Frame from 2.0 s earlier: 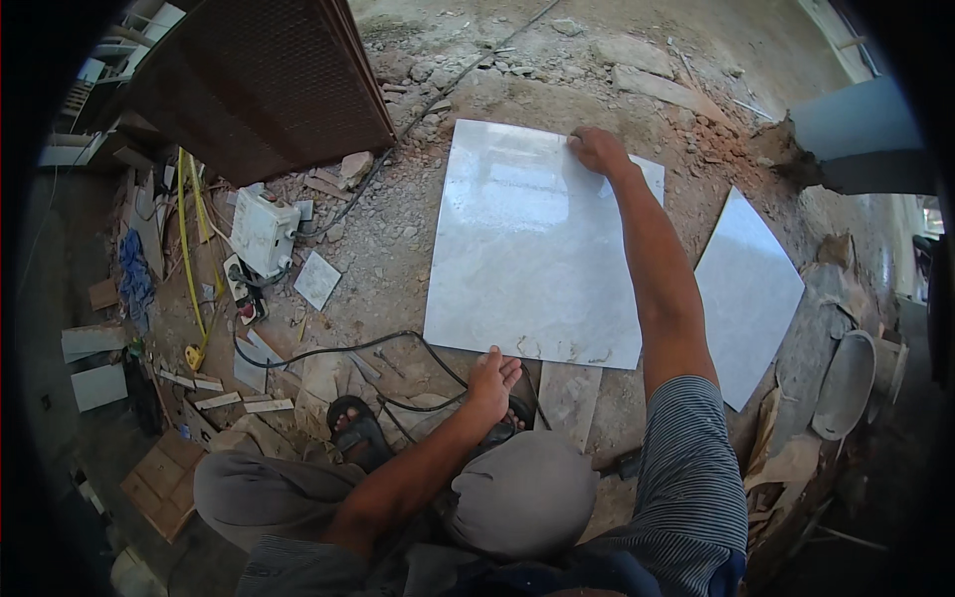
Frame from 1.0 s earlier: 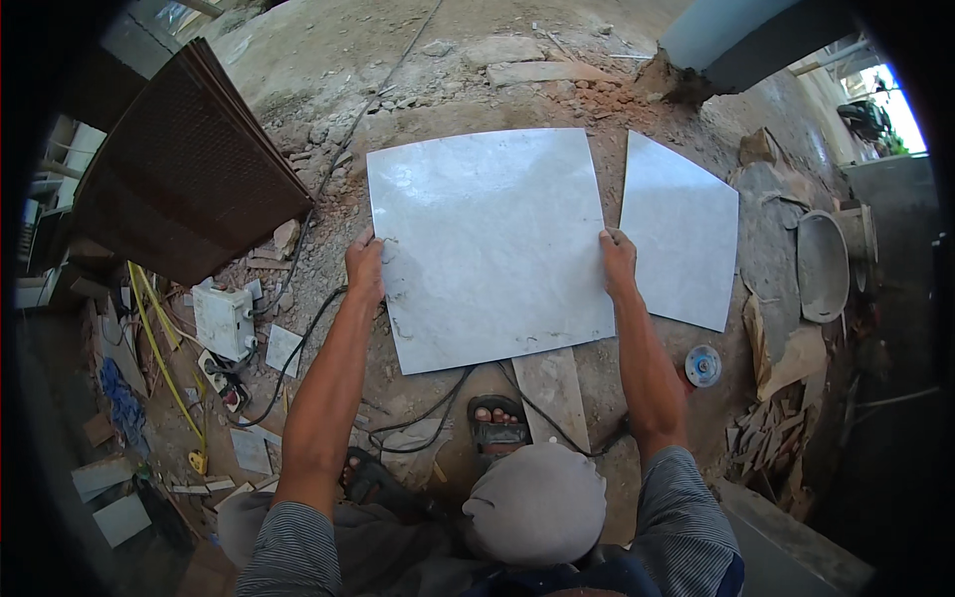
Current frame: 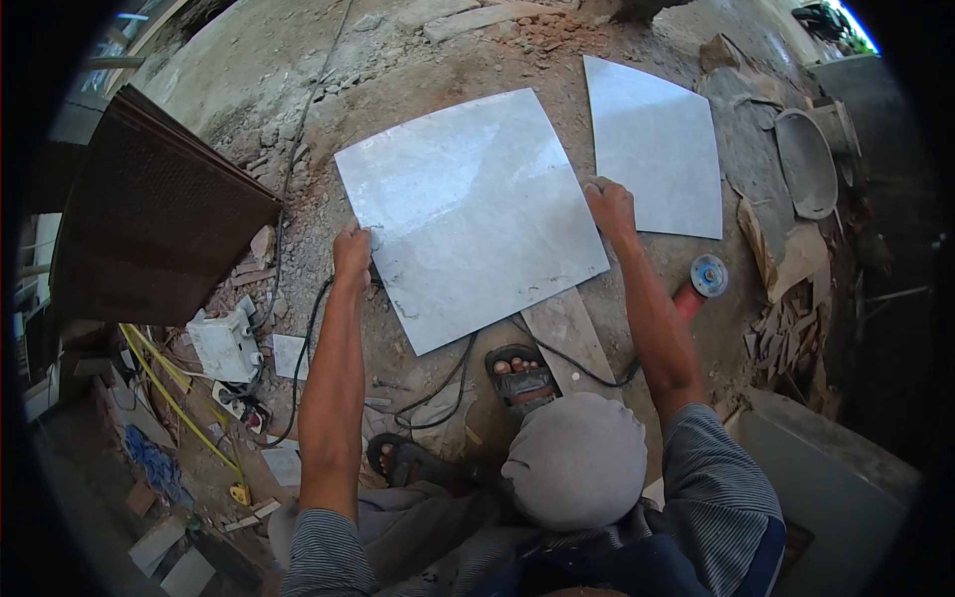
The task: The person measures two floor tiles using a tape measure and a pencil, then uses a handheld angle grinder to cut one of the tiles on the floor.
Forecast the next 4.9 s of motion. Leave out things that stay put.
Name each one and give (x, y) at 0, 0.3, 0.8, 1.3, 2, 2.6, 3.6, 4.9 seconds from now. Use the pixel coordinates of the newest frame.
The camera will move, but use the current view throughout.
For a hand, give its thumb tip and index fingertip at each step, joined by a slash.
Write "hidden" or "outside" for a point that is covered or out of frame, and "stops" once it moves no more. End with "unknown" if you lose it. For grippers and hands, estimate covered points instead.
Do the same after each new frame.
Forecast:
white marble-look floor tile: (467, 216) (473, 211) (473, 212) (480, 209) (475, 211) (479, 217) (482, 240) (482, 240)
white marble-look floor tile: (654, 149) (654, 149) (670, 153) (676, 155) (670, 156) (676, 134) (514, 69) (537, 84)
left hand: (368, 231)/(367, 217) (372, 235)/(362, 219) (389, 264)/(367, 243) (383, 267)/(351, 250) (387, 260)/(363, 240) (392, 259)/(365, 240) (393, 261)/(365, 240) (476, 201)/(457, 171)
right hand: (592, 192)/(593, 187) (631, 232)/(631, 231) (645, 213)/(644, 218) (647, 220)/(641, 230) (655, 221)/(657, 221) (682, 180)/(682, 163) (538, 126)/(540, 104) (554, 157)/(548, 164)

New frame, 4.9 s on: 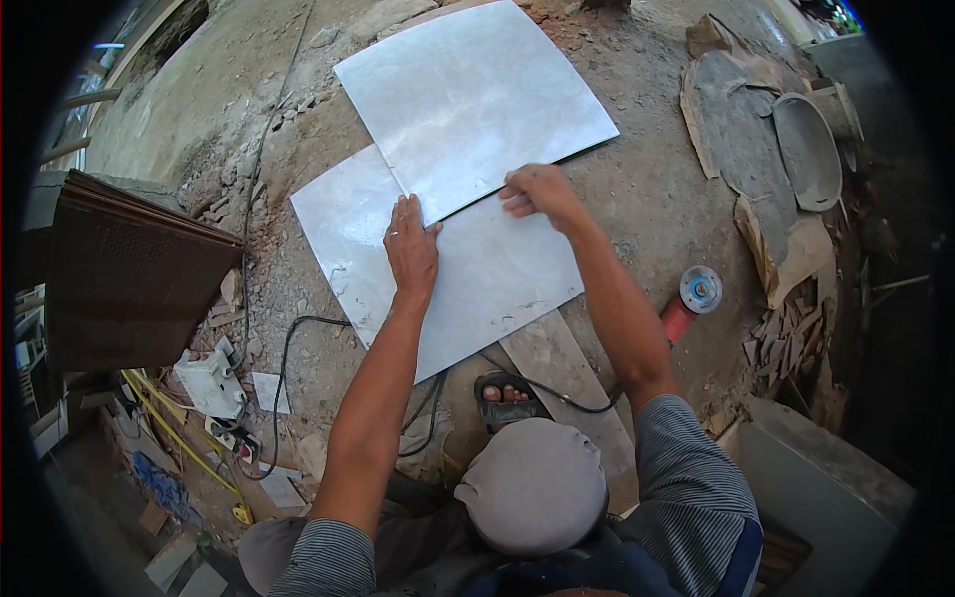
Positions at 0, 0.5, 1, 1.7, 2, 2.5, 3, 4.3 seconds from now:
white marble-look floor tile: (470, 101) (461, 107) (479, 104) (482, 104) (475, 107) (471, 108) (476, 118) (480, 123)
right hand: (518, 171)/(514, 179) (576, 108)/(600, 106) (598, 100)/(621, 113) (606, 105)/(620, 114) (604, 106)/(615, 116) (600, 107)/(613, 115) (597, 104)/(612, 111) (572, 193)/(576, 181)

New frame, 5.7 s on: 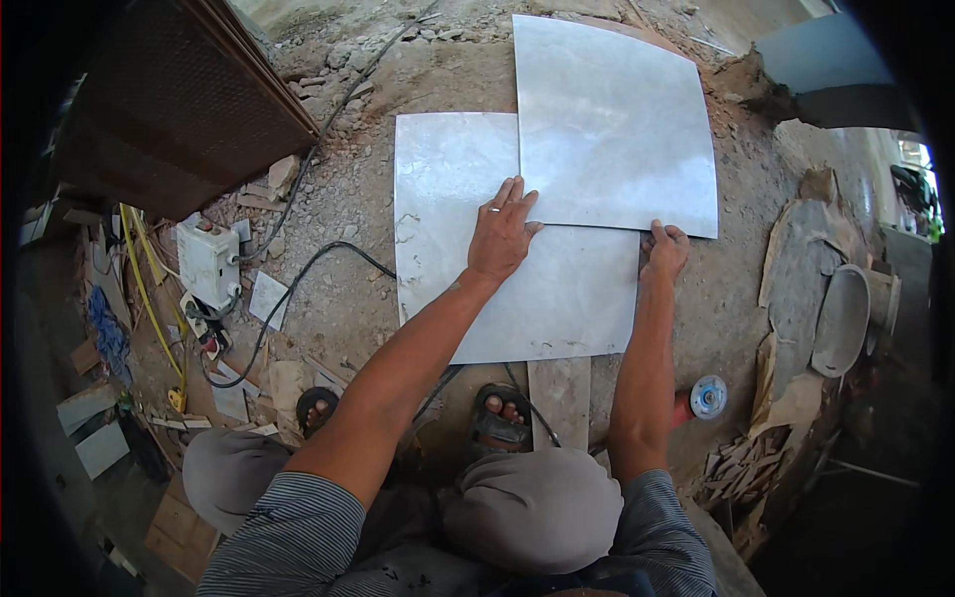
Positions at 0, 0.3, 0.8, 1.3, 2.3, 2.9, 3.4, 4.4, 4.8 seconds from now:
white marble-look floor tile: (615, 131) (616, 130) (616, 133) (615, 133) (619, 146) (622, 152) (622, 153) (616, 153) (614, 154)
right hand: (654, 222)/(665, 225) (656, 223)/(662, 225) (654, 221)/(660, 224) (652, 222)/(659, 225) (653, 227)/(653, 225) (624, 274)/(629, 262) (625, 275)/(632, 260) (652, 247)/(657, 243) (663, 226)/(656, 230)

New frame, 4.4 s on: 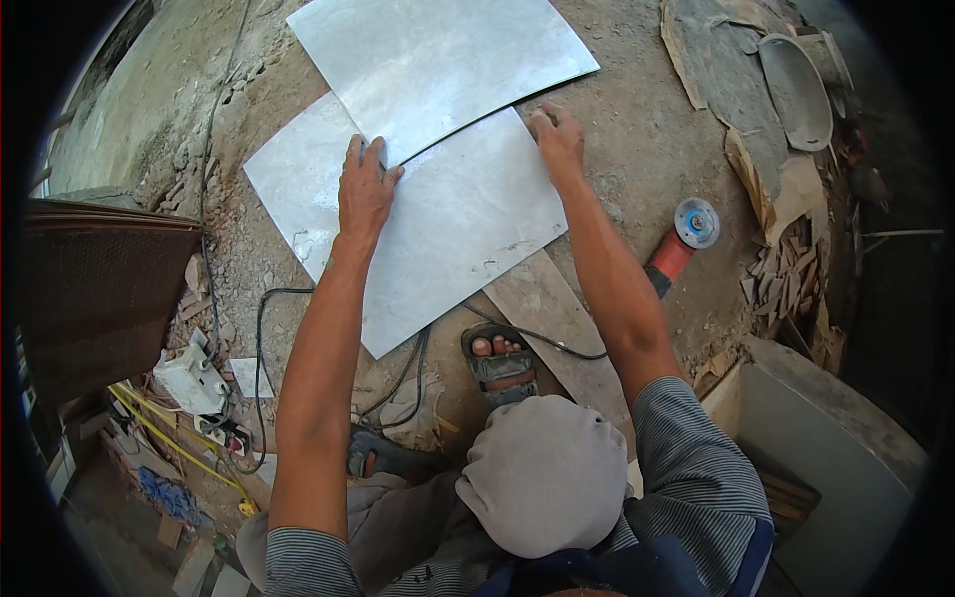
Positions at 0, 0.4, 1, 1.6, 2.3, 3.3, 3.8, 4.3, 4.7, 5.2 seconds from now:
white marble-look floor tile: (437, 57) (440, 59) (443, 65) (438, 68) (449, 82) (453, 74) (446, 74) stops
left hand: (399, 167)/(378, 138) (399, 169)/(377, 143) (399, 174)/(377, 148) (399, 178)/(378, 149) (404, 169)/(370, 143) (398, 167)/(368, 141) (395, 175)/(378, 148) (394, 176)/(382, 151) stops
right hand: (539, 114)/(544, 107) (537, 88)/(537, 97) (536, 95)/(538, 107) (538, 94)/(542, 108) (545, 75)/(543, 80) (554, 61)/(553, 69) (544, 83)/(542, 91) (538, 89)/(540, 104) stops

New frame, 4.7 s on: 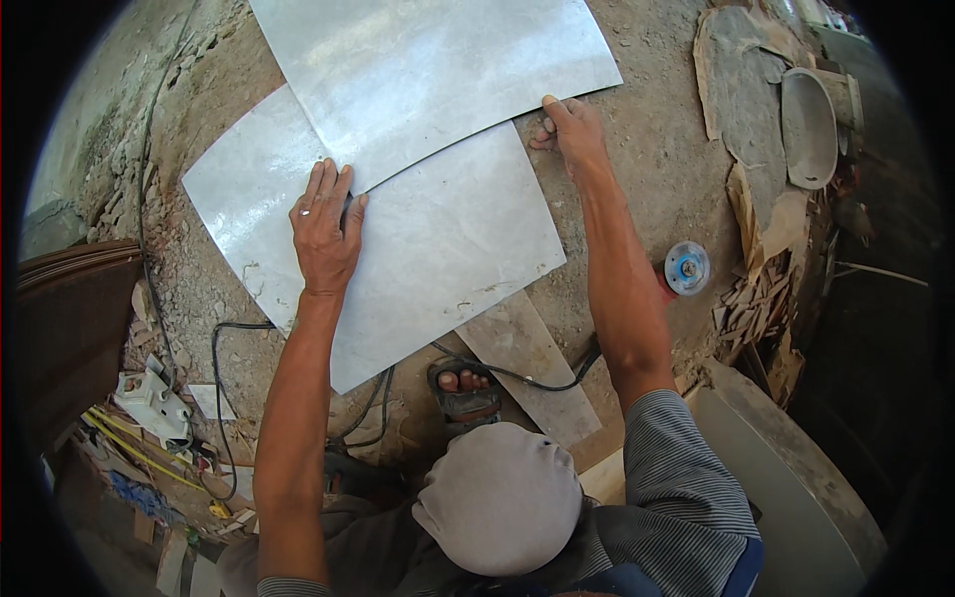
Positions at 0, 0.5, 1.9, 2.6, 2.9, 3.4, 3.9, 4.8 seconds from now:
white marble-look floor tile: (433, 66) (431, 66) (431, 54) (424, 21) (428, 16) (427, 29) stops
left hand: (361, 196)/(347, 168) (361, 198)/(350, 171) (366, 198)/(354, 173) (359, 207)/(346, 173) (295, 378)/(296, 351) (315, 471)/(317, 463) (233, 405)/(227, 383) (357, 192)/(339, 171)
right hand: (546, 98)/(546, 113) (547, 102)/(547, 116) (545, 98)/(544, 115) (544, 89)/(547, 101) (549, 83)/(554, 95) (556, 133)/(553, 128) (557, 110)/(554, 107) (538, 91)/(536, 94)

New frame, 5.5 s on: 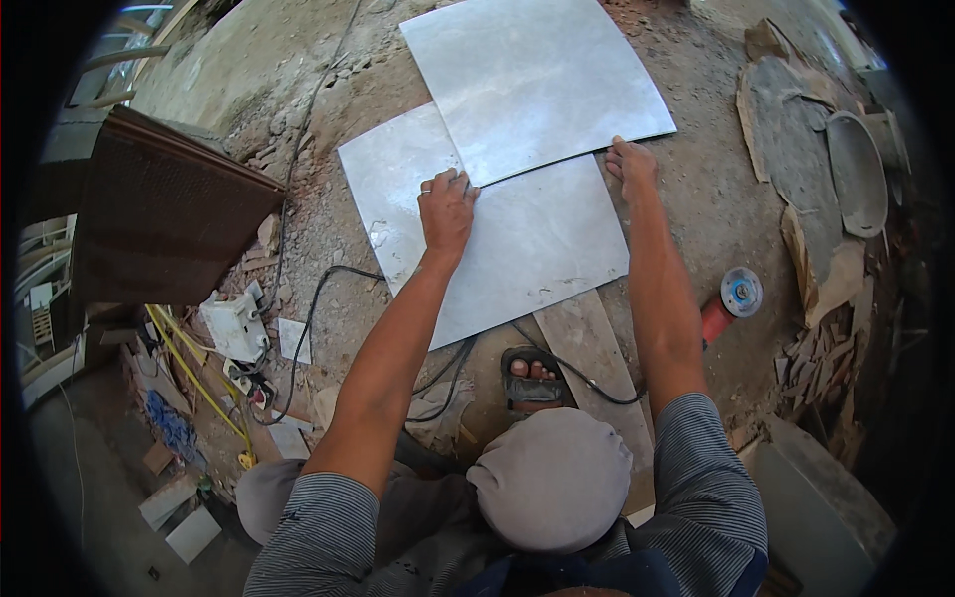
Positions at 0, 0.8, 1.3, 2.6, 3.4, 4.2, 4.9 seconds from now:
yellow tape measure: (246, 458) (246, 458) (246, 458) (252, 460) (167, 469) (227, 282) (224, 222)
small pencil: hidden hidden hidden hidden hidden (443, 244) (447, 111)
left hand: (474, 192)/(465, 176) (475, 191)/(467, 175) (452, 247)/(454, 216) (251, 422)/(252, 424) (198, 482)/(185, 466) (319, 203)/(313, 222) (352, 155)/(339, 176)
right hand: (616, 138)/(614, 144) (617, 138)/(616, 143) (623, 134)/(625, 138) (592, 295)/(589, 282) (204, 453)/(152, 430) (430, 249)/(429, 248) (444, 114)/(443, 104)

